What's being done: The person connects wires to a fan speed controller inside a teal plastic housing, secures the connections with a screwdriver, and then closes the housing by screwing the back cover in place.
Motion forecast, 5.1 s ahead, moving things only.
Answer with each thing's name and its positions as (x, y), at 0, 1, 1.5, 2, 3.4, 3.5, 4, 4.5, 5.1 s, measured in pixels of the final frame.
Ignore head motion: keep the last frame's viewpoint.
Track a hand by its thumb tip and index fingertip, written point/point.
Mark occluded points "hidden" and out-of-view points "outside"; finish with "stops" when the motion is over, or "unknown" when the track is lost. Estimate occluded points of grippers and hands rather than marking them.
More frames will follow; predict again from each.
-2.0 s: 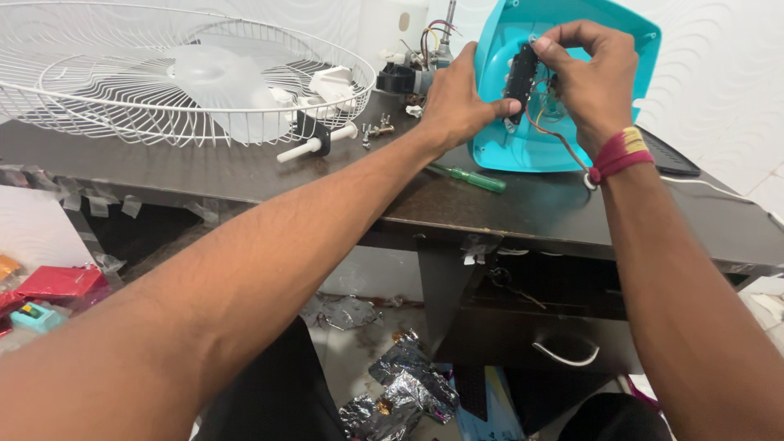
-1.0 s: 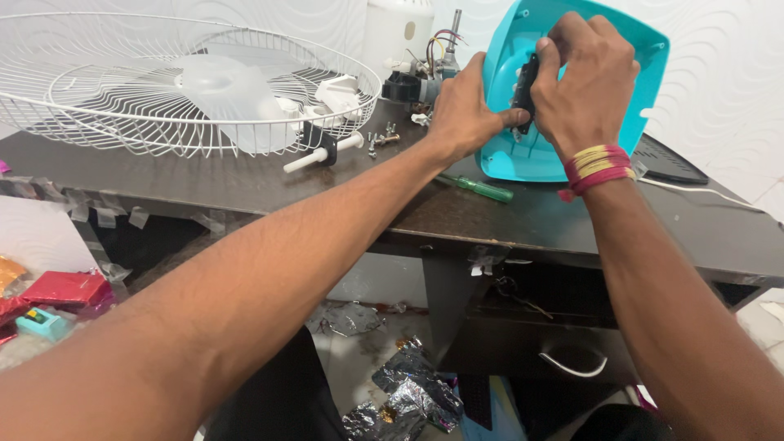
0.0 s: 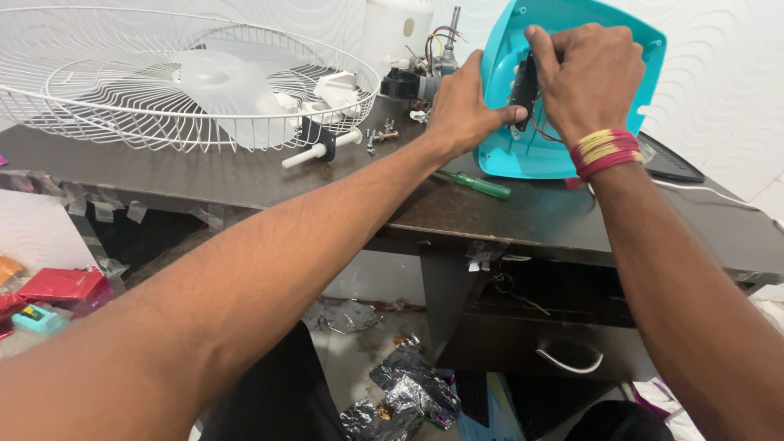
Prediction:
green-handled screwdriver: (474, 184) (475, 185) (638, 80) (622, 51) (612, 41) (613, 43) (607, 48) (610, 37) (610, 36)
right hand: (535, 29)/(550, 58) (493, 190)/(494, 178) (650, 89)/(648, 81) (630, 48)/(633, 39) (645, 57)/(633, 38) (644, 60)/(630, 36) (621, 44)/(620, 47) (640, 54)/(632, 38) (647, 43)/(638, 16)

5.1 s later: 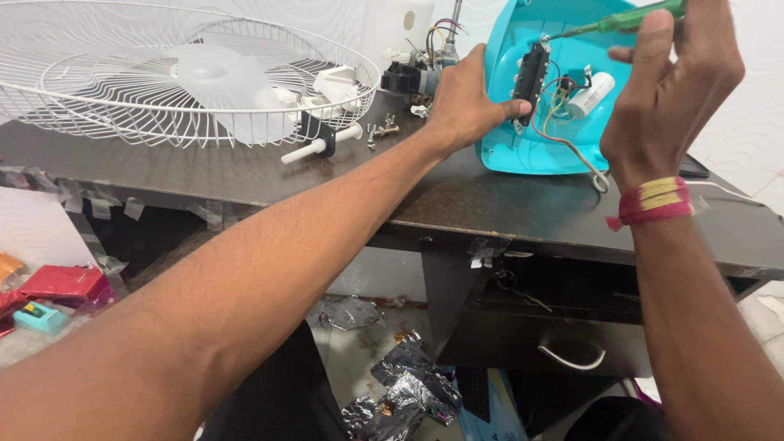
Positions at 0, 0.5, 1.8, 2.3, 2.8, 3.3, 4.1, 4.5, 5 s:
green-handled screwdriver: (619, 22) (617, 22) (615, 23) (611, 41) (613, 23) (609, 31) (605, 51) (599, 40) (602, 35)
right hand: (659, 27)/outside (638, 1)/(645, 3) (658, 30)/(653, 25) (650, 32)/(662, 77) (641, 34)/(647, 50) (635, 27)/(646, 37) (630, 73)/(636, 60) (621, 46)/(630, 53) (637, 51)/(633, 31)

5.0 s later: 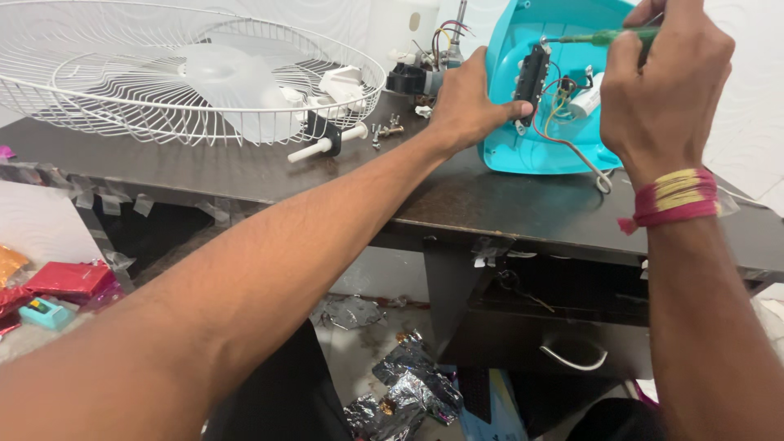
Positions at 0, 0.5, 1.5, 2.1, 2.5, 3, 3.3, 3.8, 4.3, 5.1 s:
teal plastic fan housing: (573, 83) (572, 85) (573, 85) (573, 83) (573, 81) (575, 82) (574, 80) (565, 78) (556, 79) (554, 78)
green-handled screwdriver: (608, 38) (607, 32) (601, 40) (601, 34) (598, 34) (590, 135) (541, 181) hidden hidden (512, 177)
left hand: (528, 112)/(495, 68) (527, 111)/(492, 67) (525, 110)/(493, 69) (526, 111)/(494, 69) (525, 110)/(492, 68) (523, 121)/(492, 69) (515, 126)/(486, 70) (515, 73)/(469, 39) (481, 30)/(468, 46) outside/(416, 1)
right hand: (642, 54)/(638, 34) (630, 43)/(628, 32) (618, 56)/(614, 52) (614, 43)/(624, 54) (615, 41)/(624, 48) (599, 123)/(594, 118) (544, 189)/(544, 170) (472, 191)/(466, 156) (430, 183)/(425, 174) (406, 164)/(388, 142)

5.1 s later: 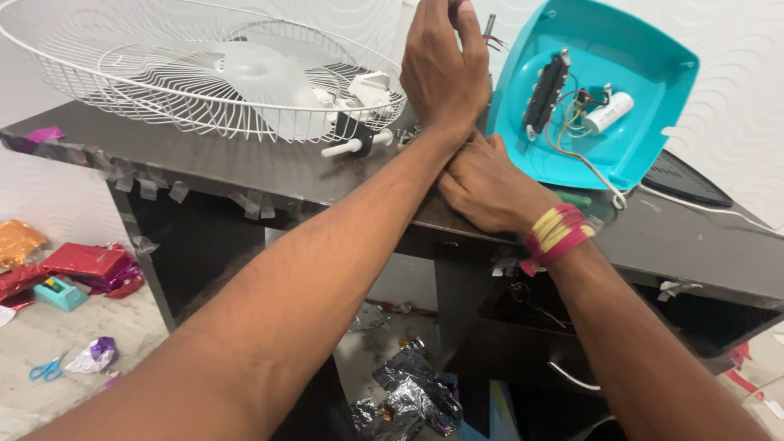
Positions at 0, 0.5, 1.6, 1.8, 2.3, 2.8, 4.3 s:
small metal screw: hidden (493, 133) (534, 138) (537, 140) stops
left hand: (463, 3)/(458, 10) (498, 36)/(479, 39) (535, 119)/(508, 90) (537, 124)/(510, 90) (541, 129)/(514, 95) stops
right hand: (435, 170)/(417, 147) (497, 139)/(497, 127) (536, 143)/(550, 134) (539, 145)/(558, 140) (543, 144)/(557, 145) (542, 152)/(560, 145) (547, 147)/(562, 149)

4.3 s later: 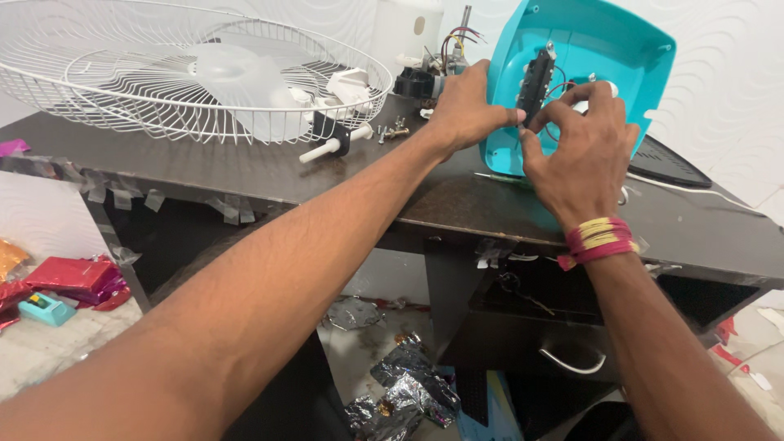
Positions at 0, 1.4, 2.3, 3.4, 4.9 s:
green-handled screwdriver: (522, 180) (522, 180) (569, 184) (571, 165) (572, 152)
left hand: (521, 118)/(493, 83) (516, 120)/(492, 85) (519, 132)/(498, 93) (519, 122)/(497, 101) (526, 139)/(490, 100)
right hand: (526, 136)/(540, 137) (530, 134)/(547, 137) (578, 180)/(570, 172) (565, 162)/(570, 152) (569, 144)/(566, 166)

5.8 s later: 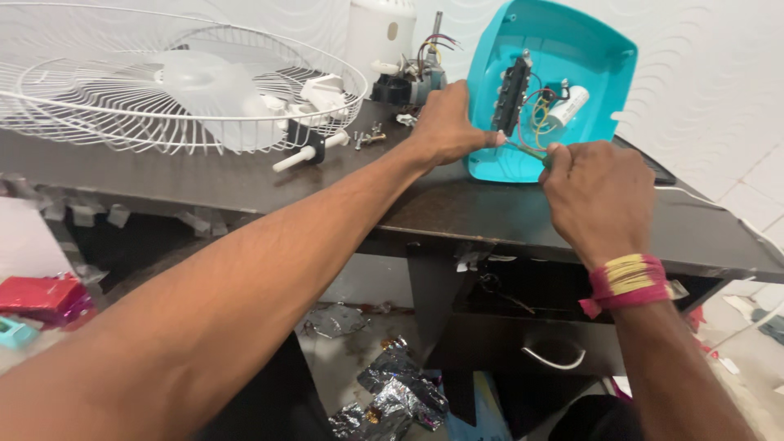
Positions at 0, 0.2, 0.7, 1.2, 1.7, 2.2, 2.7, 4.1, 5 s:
left hand: (503, 142)/(467, 106) (503, 142)/(467, 106) (504, 142)/(468, 106) (501, 143)/(465, 108) (503, 143)/(466, 109) (502, 144)/(464, 109) (503, 145)/(465, 110) (493, 155)/(466, 112) (502, 133)/(490, 103)
right hand: (551, 149)/(553, 177) (545, 154)/(554, 165) (545, 146)/(542, 177) (546, 145)/(550, 161) (543, 166)/(550, 157) (547, 141)/(537, 172) (540, 160)/(555, 162) (543, 150)/(554, 168) (537, 164)/(538, 158)

